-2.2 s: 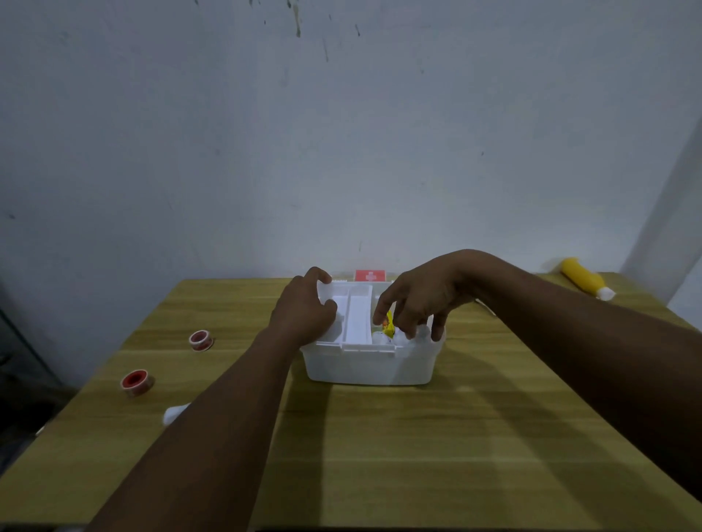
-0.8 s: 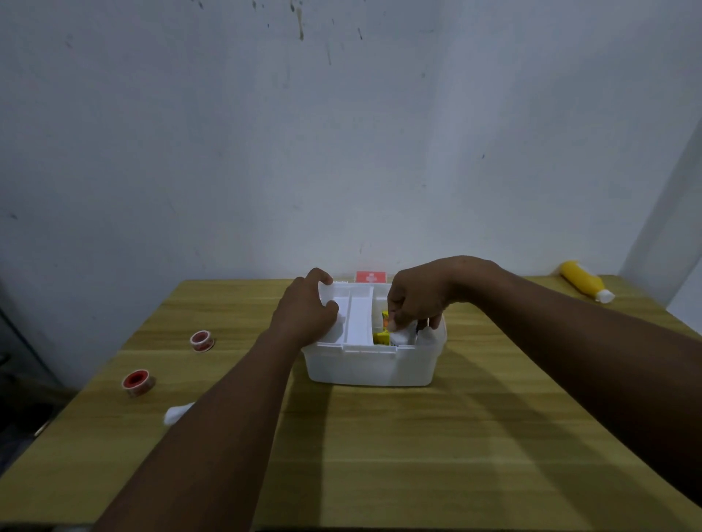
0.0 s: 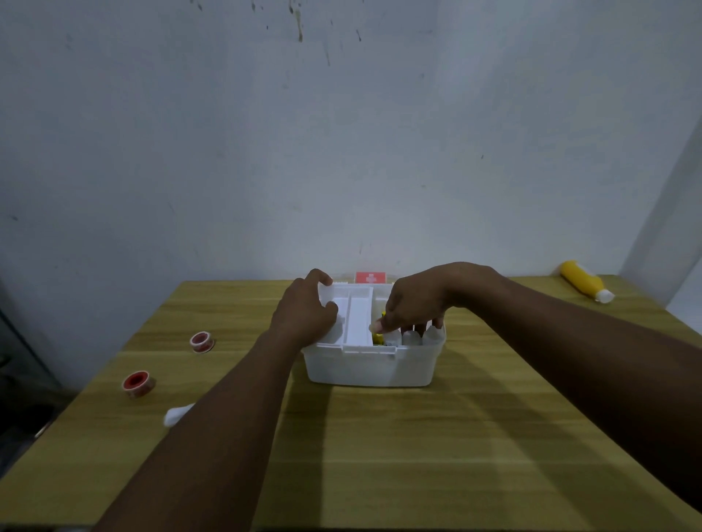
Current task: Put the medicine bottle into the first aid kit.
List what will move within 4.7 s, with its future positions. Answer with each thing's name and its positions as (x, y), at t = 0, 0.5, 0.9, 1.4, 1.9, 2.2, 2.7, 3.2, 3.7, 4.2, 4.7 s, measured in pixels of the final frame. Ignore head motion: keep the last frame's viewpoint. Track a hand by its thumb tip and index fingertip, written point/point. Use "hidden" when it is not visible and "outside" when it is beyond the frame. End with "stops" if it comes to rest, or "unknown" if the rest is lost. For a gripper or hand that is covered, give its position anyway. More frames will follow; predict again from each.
yellow bottle with white cap: (585, 281) (585, 281) (585, 281) (589, 274) (593, 269) (594, 267) (590, 267) (495, 240) (431, 301) (426, 316) (425, 318)
white bottle with green label: (488, 303) (488, 303) (488, 303) (488, 303) (488, 303) (501, 306) (511, 283) (425, 241) (415, 257) (411, 269) (407, 299)
left hand: (333, 301)/(328, 279) (334, 301)/(329, 278) (334, 301)/(329, 278) (342, 283)/(333, 270) (491, 258)/(486, 241) (499, 306)/(512, 289) (514, 283)/(517, 278) (434, 219)/(418, 215) (427, 239)/(413, 231) (416, 255)/(404, 247) (414, 302)/(416, 292)
right hand: (371, 326)/(393, 334) (354, 295)/(390, 340) (357, 306)/(389, 336) (376, 283)/(397, 305) (539, 272)/(542, 276) (593, 294)/(589, 290) (592, 288)/(586, 289) (499, 202)/(498, 206) (431, 271)/(429, 269) (419, 296)/(420, 290) (421, 303)/(419, 298)

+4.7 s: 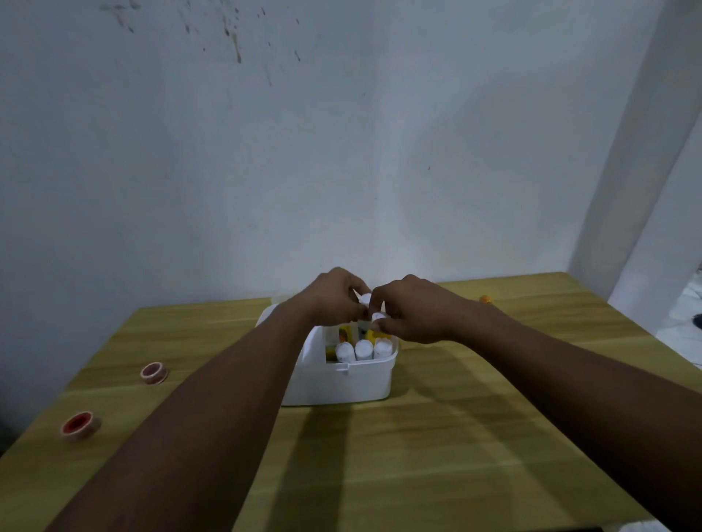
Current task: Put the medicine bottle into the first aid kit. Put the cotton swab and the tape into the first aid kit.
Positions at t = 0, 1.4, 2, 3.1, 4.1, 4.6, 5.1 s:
small orange bottle with red cap: (485, 299) (489, 302) (379, 269) hidden hidden hidden hidden
larger red tape roll: (78, 426) (78, 426) (78, 426) hidden hidden hidden (97, 412)
white cotton roll: (113, 465) (113, 465) (113, 465) (113, 465) (116, 428) (98, 435) (114, 433)
white cotton roll: (217, 388) (217, 388) (217, 388) (217, 388) (204, 394) (179, 403) (196, 401)
left hand: (368, 315)/(371, 305) (463, 308)/(456, 299) (345, 269)/(345, 262) (221, 303)/(230, 297) (136, 432)/(126, 421) (112, 440)/(102, 427) (100, 420)/(110, 399)
right hand: (372, 317)/(371, 312) (492, 316)/(490, 301) (388, 246)/(382, 251) (258, 298)/(258, 298) (204, 397)/(202, 391) (165, 414)/(175, 391) (163, 411)/(162, 395)

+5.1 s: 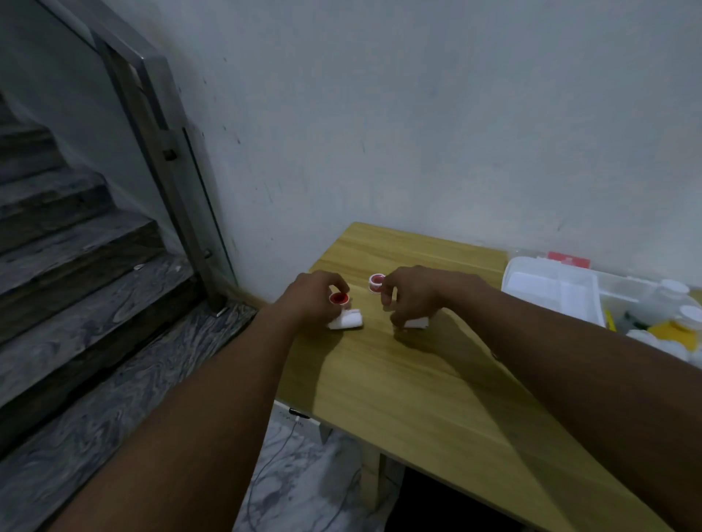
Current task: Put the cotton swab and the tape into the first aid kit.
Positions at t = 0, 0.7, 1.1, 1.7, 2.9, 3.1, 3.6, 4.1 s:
larger red tape roll: (339, 298) (352, 285) (394, 267) (473, 233) (514, 270) (521, 277) (524, 282) (517, 282)
smaller red and white tape roll: (377, 282) (377, 282) (386, 282) (481, 237) (551, 283) (547, 280) (539, 275) (537, 277)
white cotton roll: (347, 320) (345, 324) (413, 309) (539, 281) (529, 318) stops
white cotton roll: (416, 322) (359, 336) (427, 321) (560, 292) (538, 306) stops
left hand: (341, 306)/(347, 291) (355, 294)/(356, 275) (385, 295)/(389, 275) (488, 246)/(477, 230) (564, 285)/(551, 254) (555, 250)/(528, 238) (557, 276)/(516, 244) (537, 264)/(511, 248)
right hand: (393, 319)/(391, 305) (352, 340)/(351, 334) (417, 322)/(413, 316) (534, 296)/(533, 272) (601, 283)/(596, 282) (625, 262)/(618, 264) (643, 262)/(641, 265) (653, 258)/(659, 261)

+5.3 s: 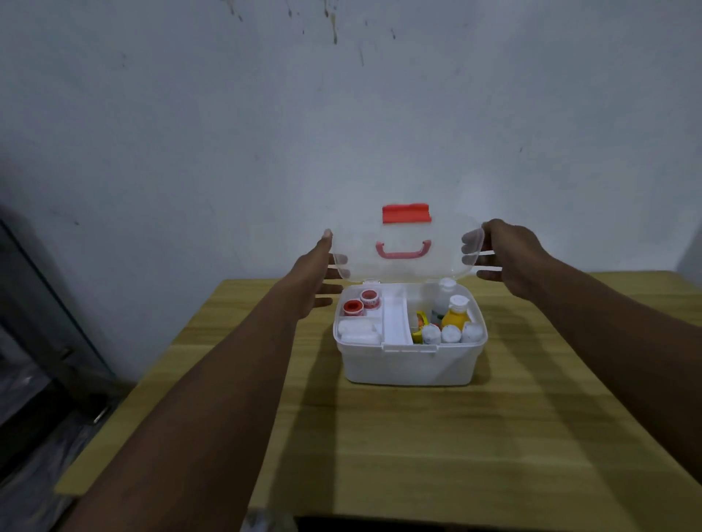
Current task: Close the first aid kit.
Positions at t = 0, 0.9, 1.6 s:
white first aid kit with clear lid: (409, 332) (410, 338) (454, 246)
left hand: (329, 232)/(350, 265) (382, 296)/(356, 314) (427, 215)/(404, 242)
right hand: (483, 234)/(461, 243) (423, 332)/(461, 268) (479, 227)/(497, 220)

